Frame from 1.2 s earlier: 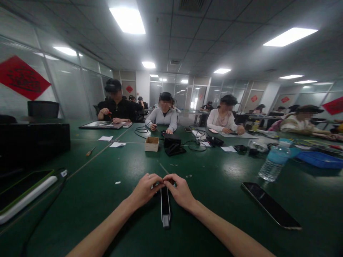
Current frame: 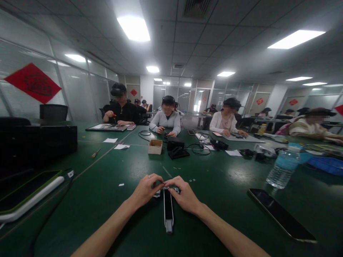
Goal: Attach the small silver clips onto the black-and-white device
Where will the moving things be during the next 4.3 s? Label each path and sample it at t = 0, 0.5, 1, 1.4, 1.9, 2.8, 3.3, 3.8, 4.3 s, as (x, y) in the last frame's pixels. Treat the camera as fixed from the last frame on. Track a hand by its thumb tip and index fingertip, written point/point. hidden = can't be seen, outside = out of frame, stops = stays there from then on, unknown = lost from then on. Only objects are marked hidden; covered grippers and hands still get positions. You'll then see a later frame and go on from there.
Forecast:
small silver clip: (191, 181) hidden hidden hidden hidden hidden (191, 180) (182, 182) (175, 188)
left hand: (162, 184)/(163, 184) (160, 190)/(159, 189) (160, 191)/(160, 190) (160, 191)/(160, 190) (161, 191)/(161, 191) (160, 192)/(162, 190) (160, 190)/(160, 187) (160, 191)/(160, 190) (160, 191)/(159, 191)
right hand: (170, 189)/(164, 187) (177, 187)/(174, 187) (176, 190)/(175, 192) (176, 190)/(175, 192) (175, 190)/(175, 193) (174, 191)/(174, 191) (193, 182)/(191, 179) (183, 183)/(181, 183) (176, 189)/(174, 189)

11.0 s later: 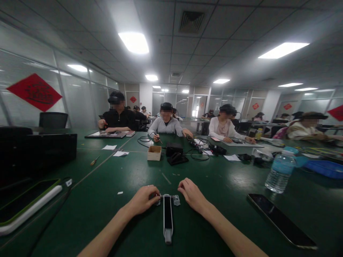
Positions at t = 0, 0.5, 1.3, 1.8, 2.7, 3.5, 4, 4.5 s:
small silver clip: (179, 188) (172, 195) (168, 195) (173, 196) stops
right hand: (180, 188)/(179, 190) (172, 193)/(173, 194) (169, 196)/(170, 195) (174, 195)/(175, 197) stops

